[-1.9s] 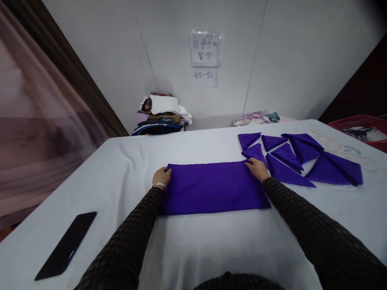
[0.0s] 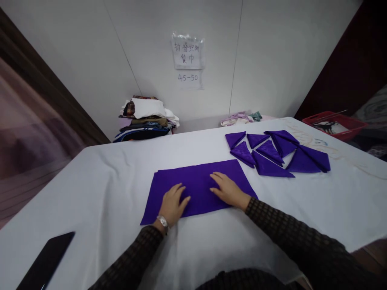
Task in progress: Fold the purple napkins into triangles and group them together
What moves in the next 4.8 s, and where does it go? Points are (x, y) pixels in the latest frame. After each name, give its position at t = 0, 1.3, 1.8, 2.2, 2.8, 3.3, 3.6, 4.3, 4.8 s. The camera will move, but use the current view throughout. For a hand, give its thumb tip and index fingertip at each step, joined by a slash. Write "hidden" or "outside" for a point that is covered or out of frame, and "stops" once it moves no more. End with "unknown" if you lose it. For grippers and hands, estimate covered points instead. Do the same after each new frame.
left hand: (186, 195)/(184, 186) (195, 209)/(186, 194) (178, 211)/(167, 198) (176, 213)/(165, 200) (200, 200)/(194, 187) (149, 199)/(143, 190) (176, 184)/(170, 175) (176, 180)/(169, 172) unknown
right hand: (213, 186)/(210, 174) (226, 213)/(223, 195) (212, 228)/(208, 206) (232, 220)/(227, 201) (203, 225)/(200, 201) (241, 214)/(238, 195) (206, 197)/(206, 179) (212, 177)/(215, 165) (220, 170)/(224, 161)

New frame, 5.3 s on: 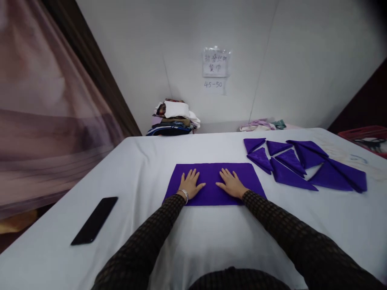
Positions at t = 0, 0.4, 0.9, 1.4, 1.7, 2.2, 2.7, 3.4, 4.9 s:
purple cloth napkin: (213, 183) (213, 183) (213, 183) (213, 183) (213, 183) (219, 188) (225, 209) (199, 200) (184, 201)
left hand: (203, 182)/(197, 172) (201, 182)/(196, 173) (211, 199)/(202, 185) (175, 198)/(165, 189) (221, 216)/(223, 202) (259, 209)/(257, 197) (256, 239)/(263, 233) (174, 200)/(176, 203) (160, 197)/(159, 190)
right hand: (218, 182)/(221, 171) (248, 181)/(250, 173) (225, 210)/(223, 193) (267, 211)/(262, 196) (273, 209)/(261, 199) (269, 204)/(261, 202) (271, 221)/(261, 211) (212, 173)/(211, 172) (194, 181)/(191, 174)

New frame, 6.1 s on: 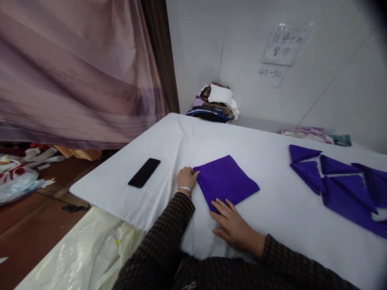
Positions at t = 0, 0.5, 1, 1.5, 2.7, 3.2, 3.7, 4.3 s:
left hand: (198, 171)/(194, 174) (211, 181)/(206, 171) (210, 181)/(206, 169) (230, 199)/(227, 181) unknown
right hand: (215, 232)/(209, 214) (214, 224)/(211, 200) (231, 213)/(230, 192) (238, 210)/(237, 190) (238, 198)/(238, 182) stops

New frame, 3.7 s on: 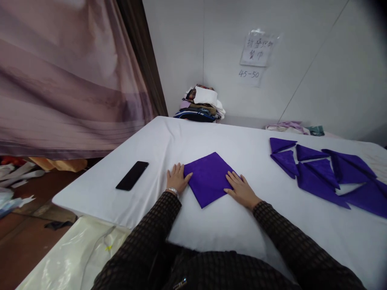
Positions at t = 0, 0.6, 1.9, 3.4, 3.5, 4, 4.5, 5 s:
purple cloth napkin: (209, 178) (209, 178) (209, 178) (209, 178) (209, 178) (209, 178) (217, 178) (224, 184)
right hand: (224, 189)/(225, 175) (225, 189)/(226, 175) (205, 163)/(206, 155) (213, 203)/(211, 185) (213, 203)/(211, 185) unknown

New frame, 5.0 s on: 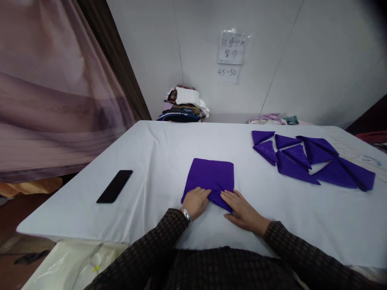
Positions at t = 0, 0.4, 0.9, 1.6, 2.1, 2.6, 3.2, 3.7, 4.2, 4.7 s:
purple cloth napkin: (210, 180) (214, 180) (235, 180) (233, 183) (224, 178) (223, 176) (225, 189) (224, 185) stops
left hand: (207, 198)/(212, 192) (208, 205)/(215, 198) (215, 195)/(221, 191) (208, 172)/(205, 173) (203, 184)/(199, 185) (202, 183)/(199, 174) (209, 186)/(208, 181) (201, 182)/(200, 175) (200, 181)/(201, 176) (197, 179)/(197, 174)
right hand: (228, 217)/(220, 196) (244, 199)/(233, 196) (270, 185)/(258, 176) (258, 179)/(257, 177) (243, 159)/(241, 156) (229, 193)/(225, 181) (223, 203)/(217, 202) (229, 180)/(227, 178) (230, 176)/(231, 177) (230, 174)/(233, 176)

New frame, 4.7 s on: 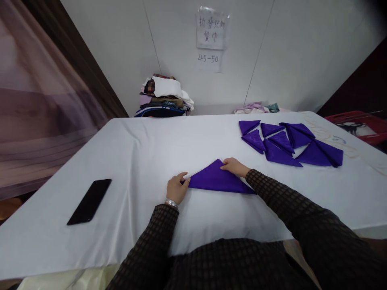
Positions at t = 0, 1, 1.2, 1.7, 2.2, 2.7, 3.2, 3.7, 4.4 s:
left hand: (188, 179)/(188, 173) (200, 178)/(199, 171) (220, 182)/(217, 170) (215, 183)/(216, 171) (219, 181)/(215, 168) (220, 181)/(216, 168) (217, 182)/(216, 170) (203, 179)/(202, 167) (187, 190)/(186, 188)
right hand: (221, 168)/(224, 170) (220, 167)/(223, 167) (220, 166)/(223, 166) (200, 187)/(201, 170) (224, 196)/(223, 177) (261, 195)/(260, 177) (209, 193)/(210, 173) (211, 194)/(211, 176) (217, 195)/(214, 178)

